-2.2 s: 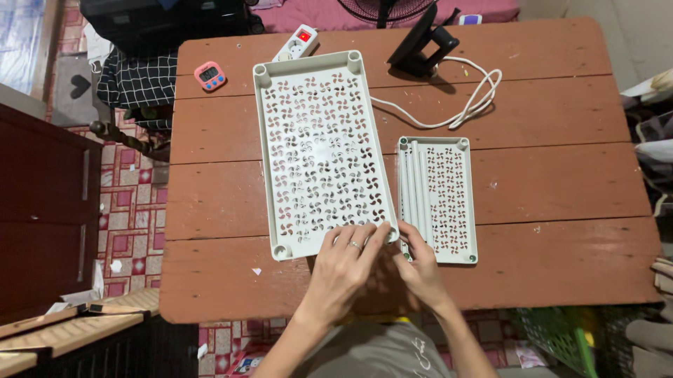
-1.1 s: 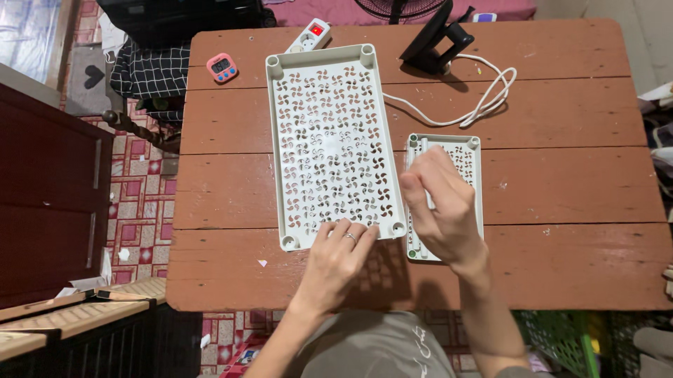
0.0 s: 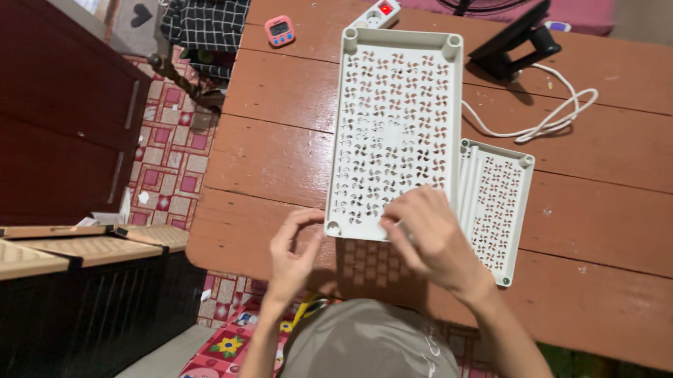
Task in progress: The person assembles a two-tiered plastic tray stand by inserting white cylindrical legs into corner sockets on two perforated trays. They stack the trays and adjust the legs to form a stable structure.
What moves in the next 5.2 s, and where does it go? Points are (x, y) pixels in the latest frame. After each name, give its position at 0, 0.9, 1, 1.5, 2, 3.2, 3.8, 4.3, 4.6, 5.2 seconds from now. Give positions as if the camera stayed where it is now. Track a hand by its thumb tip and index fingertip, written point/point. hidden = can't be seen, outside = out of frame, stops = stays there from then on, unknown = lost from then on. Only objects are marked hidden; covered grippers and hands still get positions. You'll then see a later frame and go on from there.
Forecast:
white perforated tray stand base: (396, 136) (397, 139) (397, 138) (399, 135) (405, 134) (404, 135) (385, 149) (353, 156) (348, 153) (311, 175)
white cylindrical leg: (475, 199) (475, 199) (475, 199) (475, 199) (475, 199) (475, 199) (471, 204) (521, 179) (519, 170) (654, 205)
left hand: (321, 232)/(321, 214) (327, 232)/(330, 216) (328, 232)/(331, 215) (330, 229)/(335, 221) (326, 230)/(328, 221) (403, 249)/(437, 215) (363, 255)/(376, 244) (308, 266)/(298, 238) (367, 241)/(360, 197) (301, 251)/(330, 229)
right hand: (383, 224)/(392, 216) (361, 248)/(343, 228) (361, 248)/(344, 228) (308, 225)/(306, 184) (256, 232)/(256, 178) (449, 227)/(455, 220) (451, 228)/(454, 225) (490, 202)/(485, 191) (484, 189)/(478, 180) (560, 175)/(531, 204)

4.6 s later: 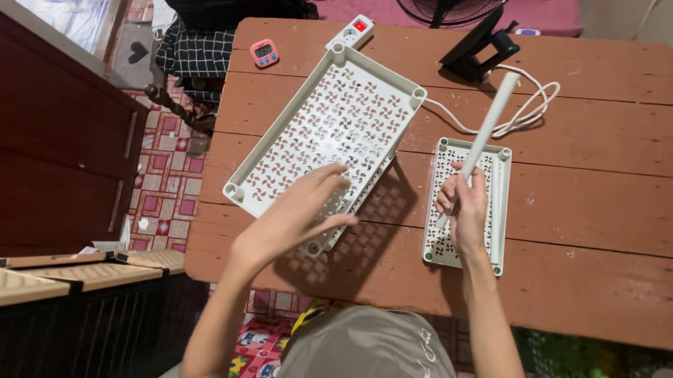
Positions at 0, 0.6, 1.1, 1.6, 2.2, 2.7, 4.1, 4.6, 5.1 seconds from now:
white perforated tray stand base: (328, 147) (298, 172) (300, 181) (300, 181) (299, 176) (294, 177) (298, 172) (304, 179) (310, 180)
white cylindrical leg: (478, 147) (565, 152) (545, 112) (482, 158) (484, 141) (469, 152) (479, 188) stops
white cylindrical leg: hidden hidden hidden hidden hidden hidden (472, 190) (584, 76) (510, 27)
left hand: (352, 225)/(343, 187) (293, 244)/(319, 220) (397, 210)/(400, 170) (388, 213)/(403, 171) (375, 197)/(393, 165) (376, 196)/(391, 163) (371, 198)/(406, 172) (404, 200)/(392, 156) (399, 180)/(385, 121)
right hand: (461, 176)/(455, 168) (515, 147)/(496, 179) (472, 134)/(477, 169) (415, 173)/(422, 197) (425, 186)/(438, 192) (406, 152)/(408, 183) (469, 223)/(476, 215) (529, 121)/(513, 107) (458, 37)/(456, 79)

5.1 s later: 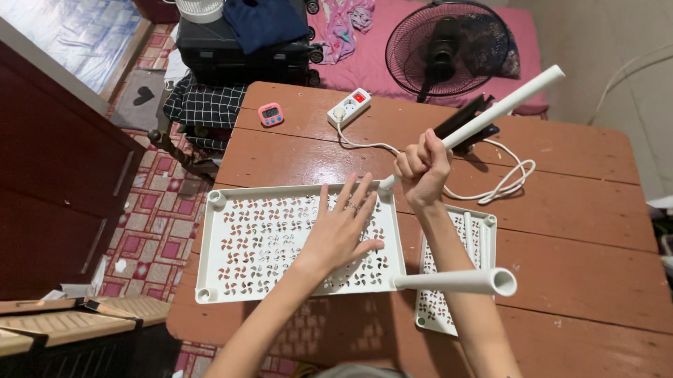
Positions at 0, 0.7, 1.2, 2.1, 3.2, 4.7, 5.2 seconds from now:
white perforated tray stand base: (300, 244) (297, 243) (299, 247) (297, 240) (344, 210) (368, 195) (366, 197)
white cylindrical leg: (475, 125) (423, 137) (418, 135) (332, 79) stops
white cylindrical leg: (468, 242) (468, 242) (468, 242) (468, 242) (455, 250) (461, 282) (475, 281)
left hand: (384, 247)/(371, 193) (382, 247)/(368, 193) (384, 251)/(369, 197) (246, 203)/(238, 189) (292, 291)/(271, 225) (394, 287)/(397, 264) (393, 288)/(396, 264)
right hand: (433, 132)/(432, 164) (383, 152)/(388, 180) (380, 153)/(389, 179) (414, 204)/(417, 196) (453, 271)/(452, 265) (409, 270)/(419, 290) (418, 288)/(432, 295)

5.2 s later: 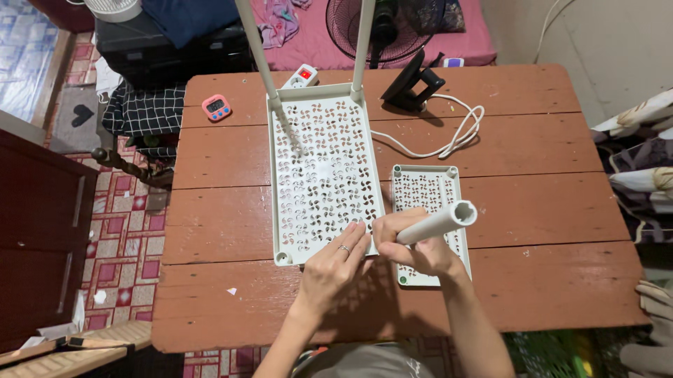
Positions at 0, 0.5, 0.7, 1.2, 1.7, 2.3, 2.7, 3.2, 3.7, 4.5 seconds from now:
white cylindrical leg: (452, 197) (452, 197) (452, 197) (454, 212) (446, 214) (506, 228) (440, 332) (341, 210) (272, 235) (244, 253)
left hand: (367, 257)/(364, 232) (370, 252)/(363, 232) (370, 254)/(362, 232) (374, 254)/(366, 234) (376, 249)/(366, 234) (373, 255)/(366, 235) (287, 259)/(279, 243) (291, 273)/(278, 243) stops
right hand: (384, 249)/(400, 254) (381, 218)/(390, 249) (375, 222)/(379, 243) (442, 226)/(445, 210) (443, 243)/(443, 225) (489, 241)/(487, 227) (404, 333)/(401, 314) (338, 218)/(326, 234) (261, 259)/(279, 262) (236, 271)/(255, 279)

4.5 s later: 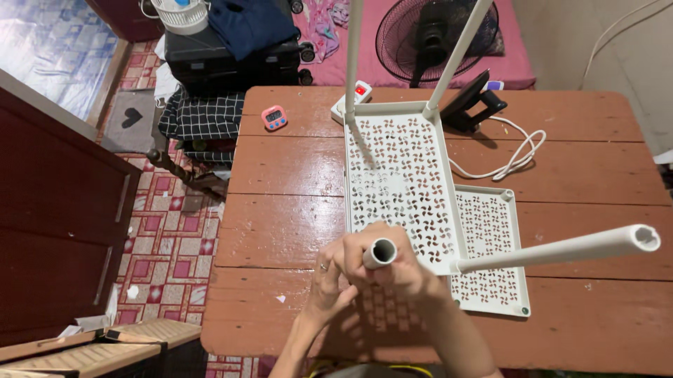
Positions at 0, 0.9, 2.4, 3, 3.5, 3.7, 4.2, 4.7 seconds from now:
white perforated tray stand base: (397, 187) (439, 191) (604, 187) stops
white perforated tray with green corner caps: (486, 249) (486, 249) (605, 184) (481, 100) (375, 98) (367, 101) (372, 99) (377, 103)
white cylindrical leg: (379, 255) (380, 272) stops
left hand: (356, 282)/(351, 250) (367, 284)/(348, 245) (338, 328)/(341, 309) (438, 81)/(400, 42) (316, 77)/(319, 64) (308, 97)/(308, 80) (314, 100)/(310, 80) (319, 79)/(314, 59)
right hand: (380, 271)/(372, 282) (400, 302)/(410, 292) (657, 229)/(665, 218) (607, 113)/(600, 59) (519, 6)/outside (510, 5)/outside (503, 2)/outside (513, 1)/outside

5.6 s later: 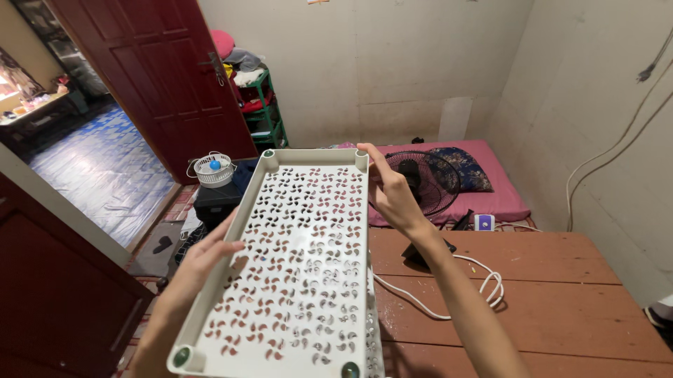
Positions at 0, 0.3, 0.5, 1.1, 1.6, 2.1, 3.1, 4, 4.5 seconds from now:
white perforated tray with green corner caps: (297, 254) (291, 254) (290, 258) (303, 249) (311, 250) (311, 255) (303, 249) (295, 273) (294, 274)
left hand: (239, 246)/(241, 208) (232, 238)/(241, 209) (231, 241)/(240, 213) (237, 235)/(249, 208) (242, 236)/(262, 207) (247, 246)/(254, 212) (225, 266)/(249, 232) outside/(220, 364) outside/(233, 368)
right hand: (366, 180)/(362, 144) (369, 151)/(348, 158) (362, 154)/(335, 165) (377, 153)/(382, 143) outside/(416, 314) (404, 370)/(408, 328) outside/(248, 308) outside/(225, 355) outside/(221, 364)

